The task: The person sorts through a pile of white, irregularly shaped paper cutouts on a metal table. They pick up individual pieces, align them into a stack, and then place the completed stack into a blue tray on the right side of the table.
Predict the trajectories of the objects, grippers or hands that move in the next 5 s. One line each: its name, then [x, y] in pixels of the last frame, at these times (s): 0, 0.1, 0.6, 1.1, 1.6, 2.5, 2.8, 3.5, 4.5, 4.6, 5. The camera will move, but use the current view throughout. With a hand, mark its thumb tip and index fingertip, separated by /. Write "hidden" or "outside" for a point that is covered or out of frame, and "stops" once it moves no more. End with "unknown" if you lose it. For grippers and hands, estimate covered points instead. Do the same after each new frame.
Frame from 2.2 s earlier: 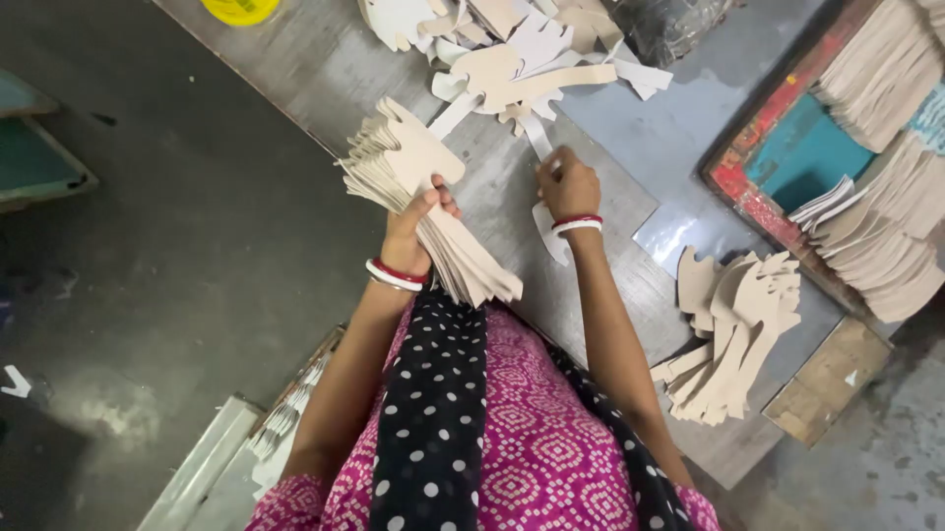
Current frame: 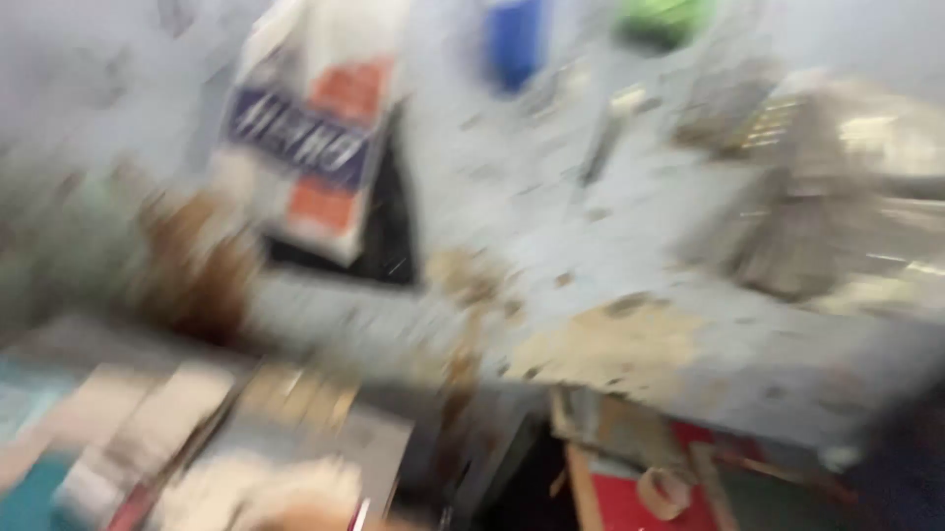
notched paper cutout: hidden hidden hidden hidden hidden hidden hidden outside [305, 349] [334, 342] [314, 368]
right hand: [358, 397]/[345, 393] [347, 393]/[331, 390] [361, 334]/[357, 320] [328, 371]/[322, 362] outside outside outside outside [357, 365]/[345, 358] [382, 353]/[371, 345] outside

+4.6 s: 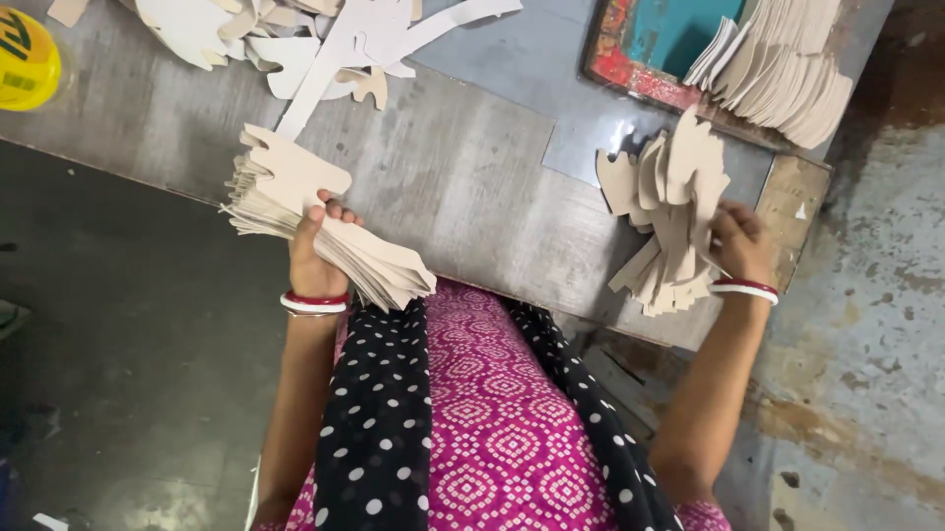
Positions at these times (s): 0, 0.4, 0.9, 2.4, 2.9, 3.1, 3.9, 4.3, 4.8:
thick stack of paper cutouts: [313, 214] [284, 244] [242, 293] [308, 231] [325, 221] [309, 231] [248, 258] [296, 229] [318, 218]
notched paper cutout: [303, 180] [264, 209] [221, 260] hidden hidden hidden hidden hidden hidden
notched paper cutout: [354, 37] [354, 37] outside [671, 146] stops
notched paper cutout: hidden hidden hidden [474, 68] [607, 176] stops
notched paper cutout: hidden hidden hidden hidden hidden hidden [474, 112] [506, 125] [452, 162]
notched paper cutout: hidden hidden hidden hidden hidden hidden [324, 192] [485, 137] [402, 171]
left hand: [313, 213]/[323, 196] [290, 243]/[296, 225] [243, 280]/[252, 261] [321, 228]/[330, 213] [343, 222]/[350, 206] [322, 227]/[328, 212] [260, 248]/[267, 233] [314, 224]/[318, 210] [338, 215]/[344, 201]
right hand: [719, 218]/[717, 204] [480, 133]/[452, 97] [336, 68]/[339, 44] [509, 120]/[506, 103] [697, 211]/[708, 189] [509, 132]/[508, 104] [519, 148]/[493, 140] [527, 168]/[554, 150] [520, 163]/[524, 140]

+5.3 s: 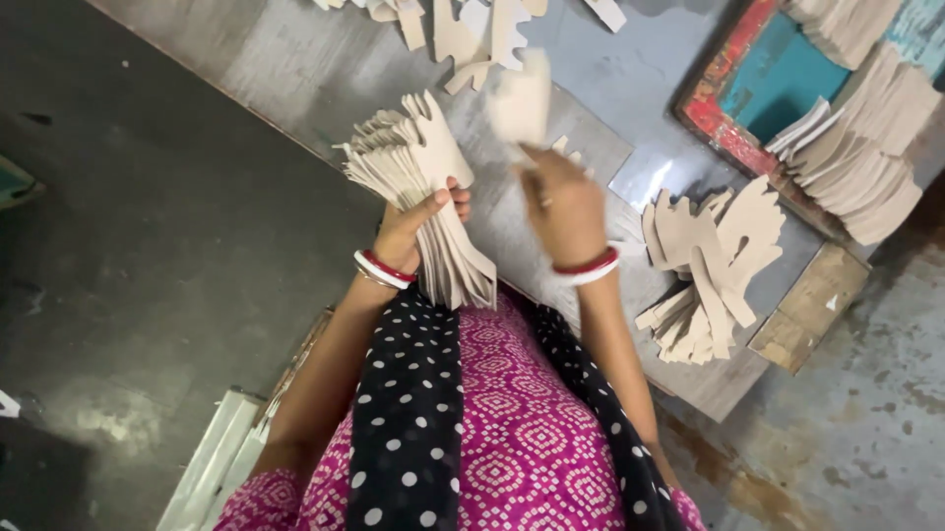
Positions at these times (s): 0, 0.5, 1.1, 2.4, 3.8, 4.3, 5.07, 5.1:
thick stack of paper cutouts: [424, 189] [369, 155] [408, 159] [295, 216] [362, 197] [361, 195] [337, 171] [338, 170]
notched paper cutout: [520, 106] [368, 113] [428, 125] hidden hidden hidden hidden hidden
notched paper cutout: [564, 153] [564, 153] [697, 156] hidden hidden hidden hidden hidden
notched paper cutout: hidden hidden hidden hidden [511, 177] [511, 177] [607, 214] [632, 221]
left hand: [441, 196]/[447, 180] [388, 160]/[400, 146] [429, 177]/[436, 156] [326, 224]/[320, 208] [398, 215]/[395, 188] [390, 213]/[395, 191] [375, 189]/[368, 162] [376, 189]/[369, 162]
right hand: [514, 180]/[519, 167] [478, 267]/[463, 230] [704, 227]/[704, 210] [523, 20]/outside [594, 232]/[599, 224] [431, 259]/[425, 227] [622, 284]/[634, 261] [632, 287]/[645, 266]

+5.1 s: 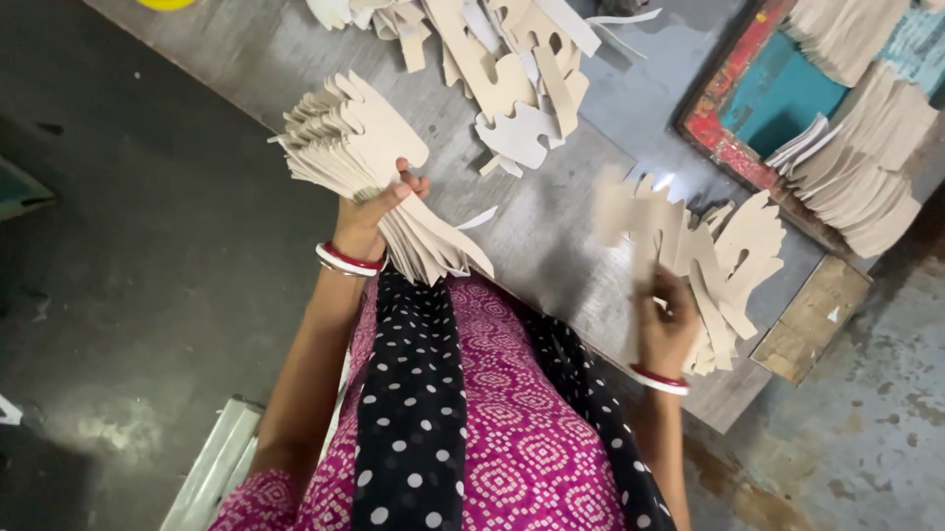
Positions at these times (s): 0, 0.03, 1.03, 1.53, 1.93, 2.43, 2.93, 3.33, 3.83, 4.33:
thick stack of paper cutouts: [369, 170] [370, 169] [422, 185] [397, 183] [333, 188] [309, 220] [354, 198] [387, 191] [399, 186] [398, 190]
notched paper cutout: [631, 218] [655, 226] [658, 241] [658, 241] [658, 241] [658, 241] [658, 241] [658, 241] hidden hidden
notched paper cutout: [517, 136] [517, 136] [467, 173] [411, 155] [339, 150] [310, 180] hidden hidden hidden hidden
notched paper cutout: hidden hidden hidden hidden hidden [506, 21] [554, 99] [537, 121] [681, 195] [655, 224]
left hand: [406, 188]/[399, 162] [406, 188]/[400, 162] [454, 223]/[453, 186] [428, 203]/[434, 186] [366, 202]/[360, 179] [335, 222]/[334, 204] [383, 209]/[384, 190] [415, 204]/[417, 185] [425, 196]/[426, 177] [423, 204]/[430, 185]
right hand: [642, 288]/[653, 266] [651, 291]/[664, 271] [474, 194]/[476, 180] [447, 210]/[490, 169] [472, 73]/[486, 53] [524, 75]/[518, 28] [551, 164]/[569, 144] [551, 166]/[575, 149] [678, 237]/[710, 233] [531, 172]/[547, 159]

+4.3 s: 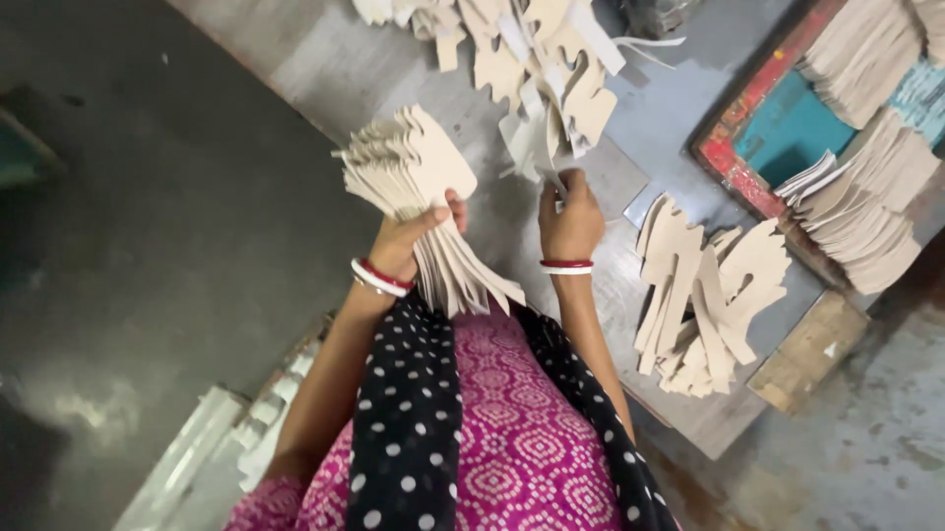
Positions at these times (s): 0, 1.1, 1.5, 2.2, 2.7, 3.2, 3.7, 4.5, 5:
thick stack of paper cutouts: [418, 195] [365, 184] [403, 188] [415, 200] [401, 197] [387, 211] [338, 196] [365, 215] [445, 195]
notched paper cutout: [543, 140] [372, 157] hidden hidden hidden hidden hidden hidden hidden
notched paper cutout: hidden [530, 123] [506, 245] [377, 177] [388, 160] [389, 169] [336, 163] hidden hidden
notched paper cutout: hidden [505, 143] [505, 143] [505, 143] [505, 143] [505, 143] [505, 143] [373, 187] [531, 181]
left hand: [442, 210]/[449, 193] [394, 196]/[398, 178] [438, 208]/[441, 189] [429, 207]/[441, 190] [431, 210]/[436, 186] [398, 214]/[412, 195] [355, 216]/[366, 192] [382, 224]/[400, 205] [472, 223]/[479, 201]
right hand: [545, 189]/[561, 178] [539, 169]/[541, 164] [543, 147]/[538, 148] [477, 279]/[475, 256] [442, 185]/[426, 159] [433, 243]/[406, 219] [452, 247]/[432, 221] [423, 220]/[413, 207] [562, 245]/[542, 219]

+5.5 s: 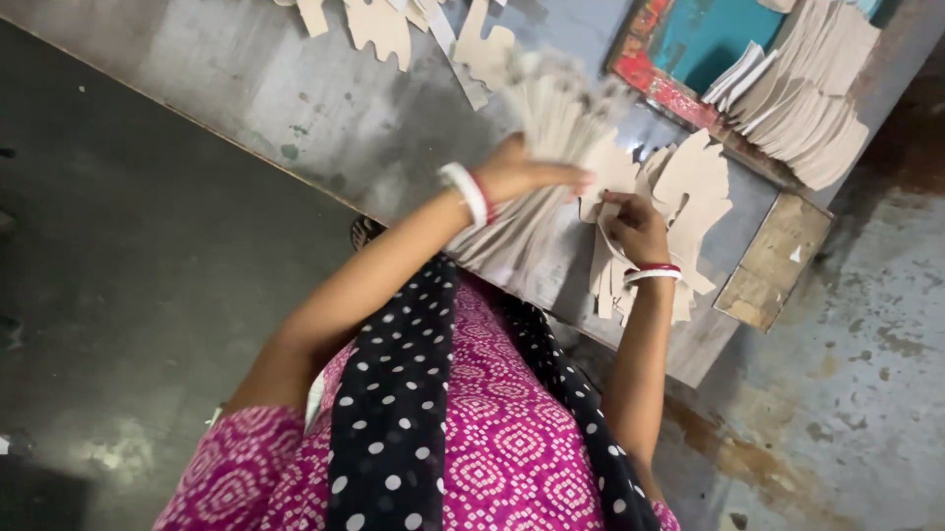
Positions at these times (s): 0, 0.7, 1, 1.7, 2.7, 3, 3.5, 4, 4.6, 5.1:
thick stack of paper cutouts: [539, 162] [596, 156] [589, 144] [320, 215] [279, 203] [274, 204] [274, 185] [486, 149] [382, 158] [287, 166]
notched paper cutout: [608, 180] [634, 203] [619, 202] [555, 186] [555, 186] [555, 186] hidden hidden hidden hidden
notched paper cutout: [484, 52] [484, 52] [484, 52] [481, 63] [426, 107] [423, 109] [523, 162] [598, 168] [598, 172] [580, 168]
notched paper cutout: hidden hidden hidden hidden hidden hidden [422, 122] [422, 122] [422, 122] [398, 121]
left hand: [582, 179]/[578, 164] [635, 167]/[603, 155] [625, 155]/[610, 142] [375, 245]/[370, 216] [320, 220]/[314, 195] [315, 220]/[309, 196] [317, 204]/[314, 183] [512, 172]/[517, 155] [416, 161]/[415, 143] [320, 168]/[318, 153]
right hand: [610, 221]/[607, 197] [595, 254]/[601, 243] [589, 286]/[592, 285] [456, 43]/[440, 34] [429, 117]/[444, 90] [433, 135]/[434, 122] [534, 182]/[543, 188] [594, 192]/[612, 187] [573, 257]/[602, 178] [455, 166]/[464, 153]

